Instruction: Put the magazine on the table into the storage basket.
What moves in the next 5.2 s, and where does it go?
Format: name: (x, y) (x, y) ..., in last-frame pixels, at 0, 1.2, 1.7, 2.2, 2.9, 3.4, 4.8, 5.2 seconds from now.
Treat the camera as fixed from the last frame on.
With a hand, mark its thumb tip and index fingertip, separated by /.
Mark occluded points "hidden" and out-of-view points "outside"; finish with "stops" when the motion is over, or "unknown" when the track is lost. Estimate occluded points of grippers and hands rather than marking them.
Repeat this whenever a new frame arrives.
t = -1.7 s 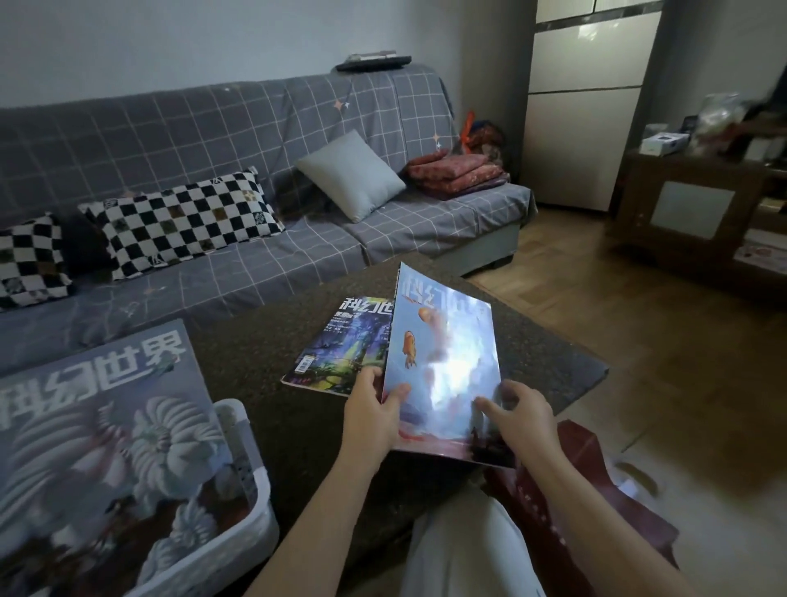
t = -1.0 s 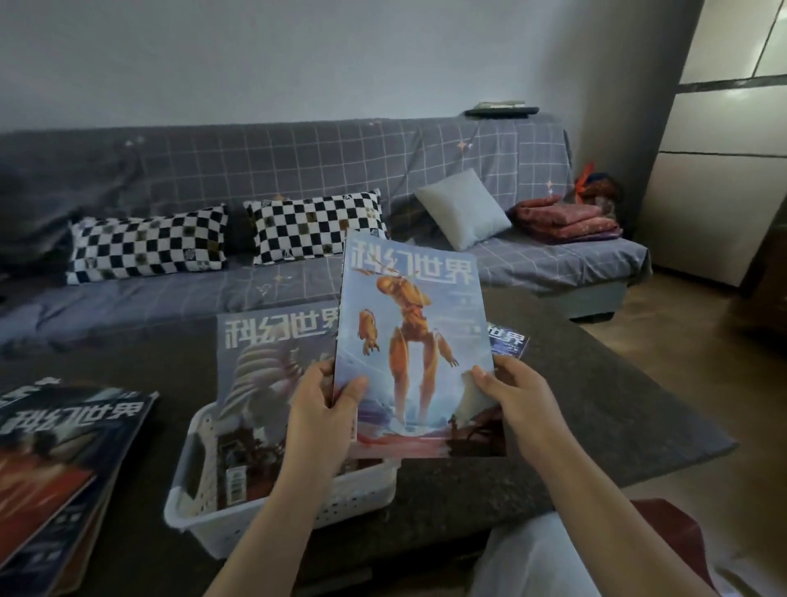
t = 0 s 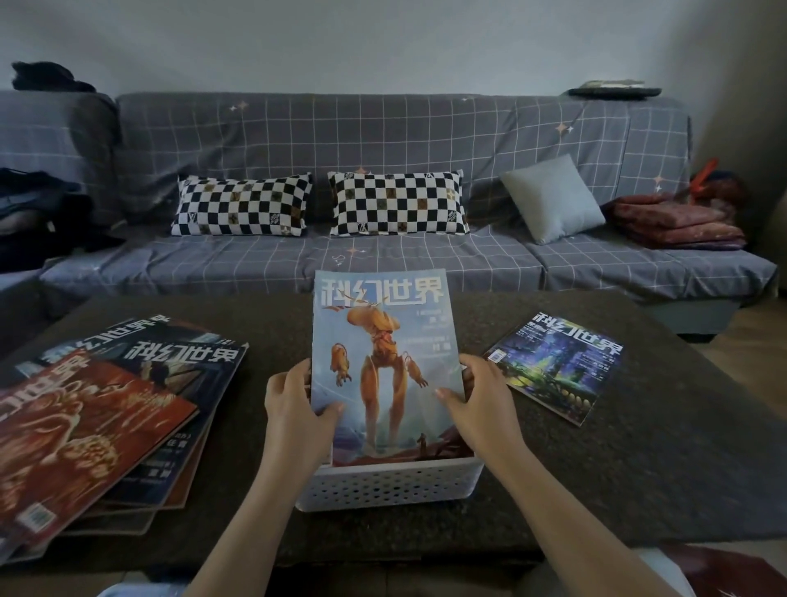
light blue magazine with orange robot: (386, 367) (369, 362) (369, 362) (369, 362) (369, 362) (369, 362) hidden hidden
purple-green forest cover magazine: (553, 363) (553, 363) (575, 361) (561, 367) (602, 348) (489, 328) (391, 374) (395, 343)
left hand: (338, 399)/(307, 354) (539, 351)/(530, 329) (545, 344)/(526, 337) (538, 360)/(497, 338) (564, 344)/(541, 339) (443, 330)/(424, 324) (339, 320)/(324, 308) (332, 296)/(316, 266)
right hand: (436, 385)/(455, 352) (575, 374)/(579, 360) (589, 378)/(603, 373) (579, 380)/(606, 372) (642, 383)/(641, 387) (550, 345)/(546, 348) (427, 313)/(427, 317) (439, 284)/(432, 278)

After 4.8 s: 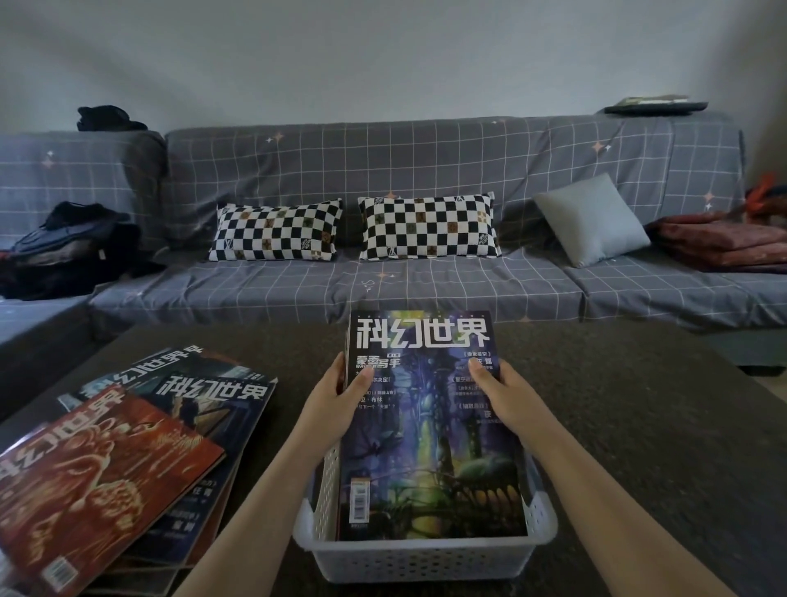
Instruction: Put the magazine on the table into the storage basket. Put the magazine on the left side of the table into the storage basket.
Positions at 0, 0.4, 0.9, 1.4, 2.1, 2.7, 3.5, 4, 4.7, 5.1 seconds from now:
purple-green forest cover magazine: (427, 425) (433, 397) (426, 426) (426, 418) (419, 407) (417, 403) (420, 400) (429, 399) stops
magazine stack with grey seashell cover: hidden hidden (423, 314) (423, 314) (419, 309) (417, 299) (417, 293) (425, 284) stops
left hand: (371, 364)/(355, 348) (365, 343)/(348, 308) (366, 364)/(347, 322) (370, 367)/(351, 334) (379, 366)/(361, 345) (382, 376)/(363, 351) (368, 397)/(321, 361) (295, 445)/(296, 425) (87, 506)/(92, 500) (61, 519)/(27, 515)
right hand: (466, 357)/(465, 360) (482, 330)/(473, 323) (483, 368)/(481, 332) (478, 379)/(480, 339) (457, 376)/(473, 338) (454, 378)/(463, 348) (487, 395)/(517, 381) (384, 441)/(393, 440) (169, 466)/(183, 460) (176, 452)/(214, 429)

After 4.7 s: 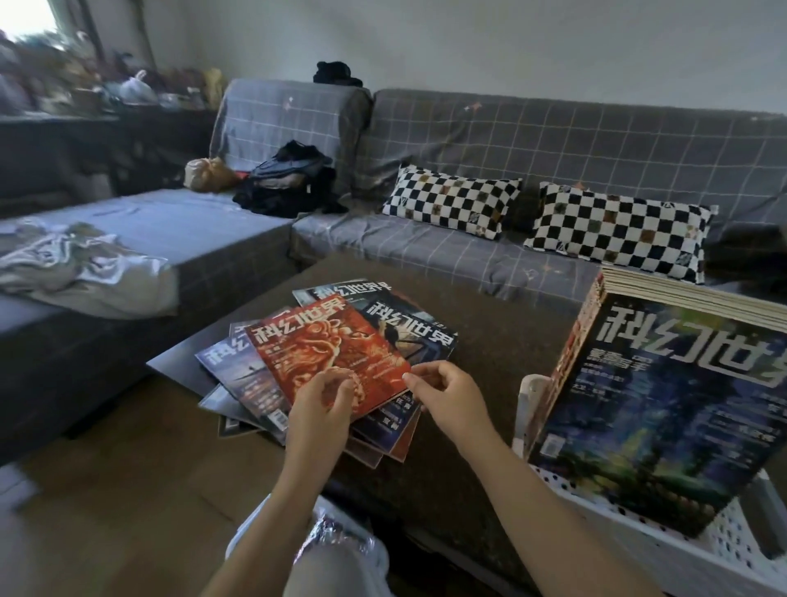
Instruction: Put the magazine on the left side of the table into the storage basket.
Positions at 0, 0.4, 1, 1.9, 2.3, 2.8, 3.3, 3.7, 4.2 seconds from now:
magazine stack with grey seashell cover: (689, 289) (689, 289) (689, 289) (689, 289) (689, 289) (689, 289) (689, 289) (655, 298) (655, 297)
red-orange magazine: (330, 357) (330, 364) (340, 381) (669, 356) (672, 420) (652, 421) (644, 416) stops
left hand: (349, 377)/(350, 375) (316, 379)/(292, 367) (302, 388)/(286, 373) (573, 379)/(572, 346) (579, 404)/(577, 395) (574, 399)/(564, 393) (570, 387)/(549, 367) (598, 381)/(572, 346) (608, 382)/(582, 349)
right hand: (403, 373)/(410, 372) (386, 364)/(409, 357) (404, 384)/(416, 378) (755, 414)/(763, 394) (758, 447)/(755, 430) (751, 440)/(785, 440) (739, 440)/(759, 408) (728, 421)/(750, 398) (724, 420)/(733, 399)

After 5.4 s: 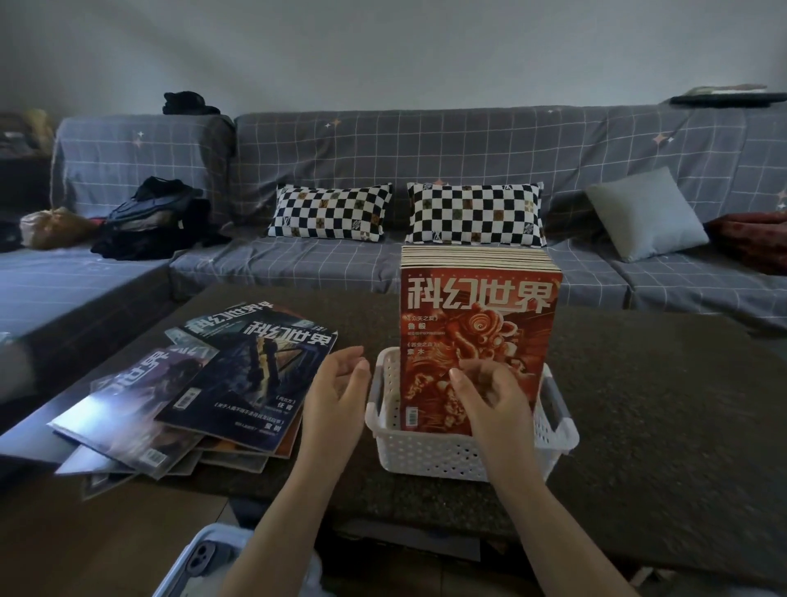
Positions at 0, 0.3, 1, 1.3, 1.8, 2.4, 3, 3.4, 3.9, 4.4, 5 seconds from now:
navy magazine with golden beam: (252, 384) (252, 384) (259, 383) (267, 396) (253, 370) (426, 307) (471, 355) (471, 360) (471, 360) (468, 359) (473, 369)
left hand: (363, 360)/(363, 346) (279, 380)/(285, 375) (215, 383)/(207, 377) (221, 394)/(201, 388) (178, 389)/(177, 391) (357, 343)/(352, 327) (416, 375)/(412, 377) (415, 368)/(409, 364) (407, 360)/(396, 343) (409, 359)/(395, 343) (354, 360)/(361, 349)
right hand: (453, 371)/(458, 364) (331, 382)/(333, 371) (281, 401)/(301, 391) (298, 403)/(311, 397) (303, 383)/(317, 363) (485, 345)/(497, 325) (524, 374)/(529, 366) (536, 371)/(535, 366) (529, 371)/(543, 343) (523, 365)/(529, 341) (467, 365)/(471, 359)

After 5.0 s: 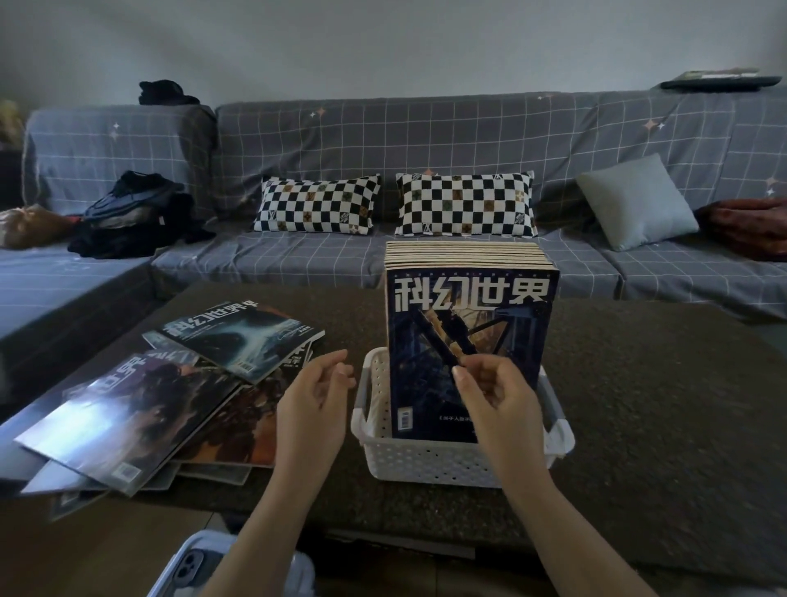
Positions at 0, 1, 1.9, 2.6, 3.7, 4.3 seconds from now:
black and teal space magazine: (242, 337) (258, 341) (253, 333) (229, 352) (457, 324) (458, 362)
left hand: (338, 365)/(346, 353) (204, 352)/(191, 348) (207, 324)/(197, 319) (107, 317)/(128, 304) (379, 314)/(387, 292) (403, 361)/(389, 355)
right hand: (457, 369)/(461, 362) (260, 360)/(275, 351) (263, 354)/(304, 339) (247, 350)/(265, 352) (522, 336)/(525, 327) (524, 367)/(528, 359)

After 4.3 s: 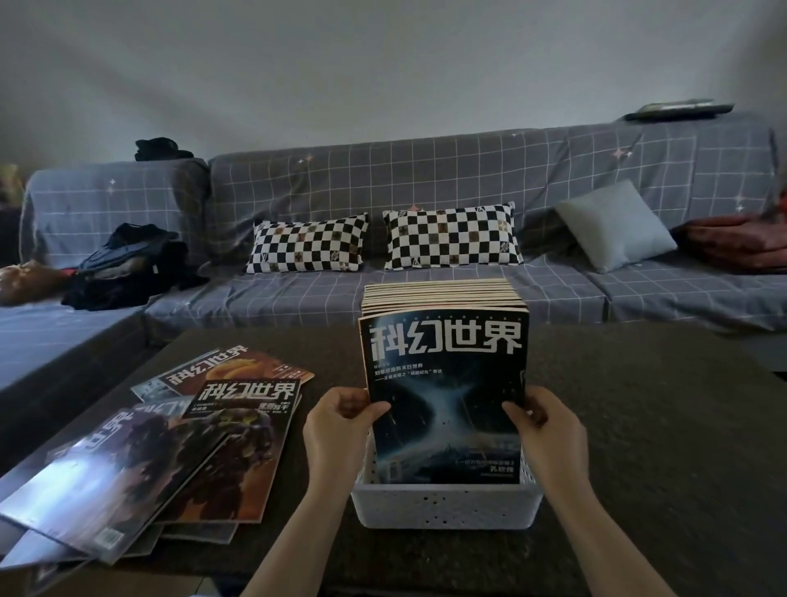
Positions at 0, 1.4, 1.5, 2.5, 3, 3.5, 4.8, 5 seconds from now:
purple magazine with spiky spaceship: (113, 474) (113, 474) (113, 474) (124, 472) (157, 480) (183, 494) (446, 339) (452, 358)
left hand: (386, 402)/(372, 396) (340, 413)/(342, 398) (312, 422)/(319, 409) (163, 477)/(135, 460) (175, 508)/(160, 476) (116, 553)/(81, 540) (368, 369)/(370, 346) (378, 381)/(388, 366)
right hand: (506, 400)/(509, 392) (435, 420)/(439, 409) (393, 424)/(394, 415) (246, 469)/(257, 451) (224, 456)/(250, 435) (241, 466)/(239, 460) (509, 384)/(518, 367) (507, 400)/(511, 388)

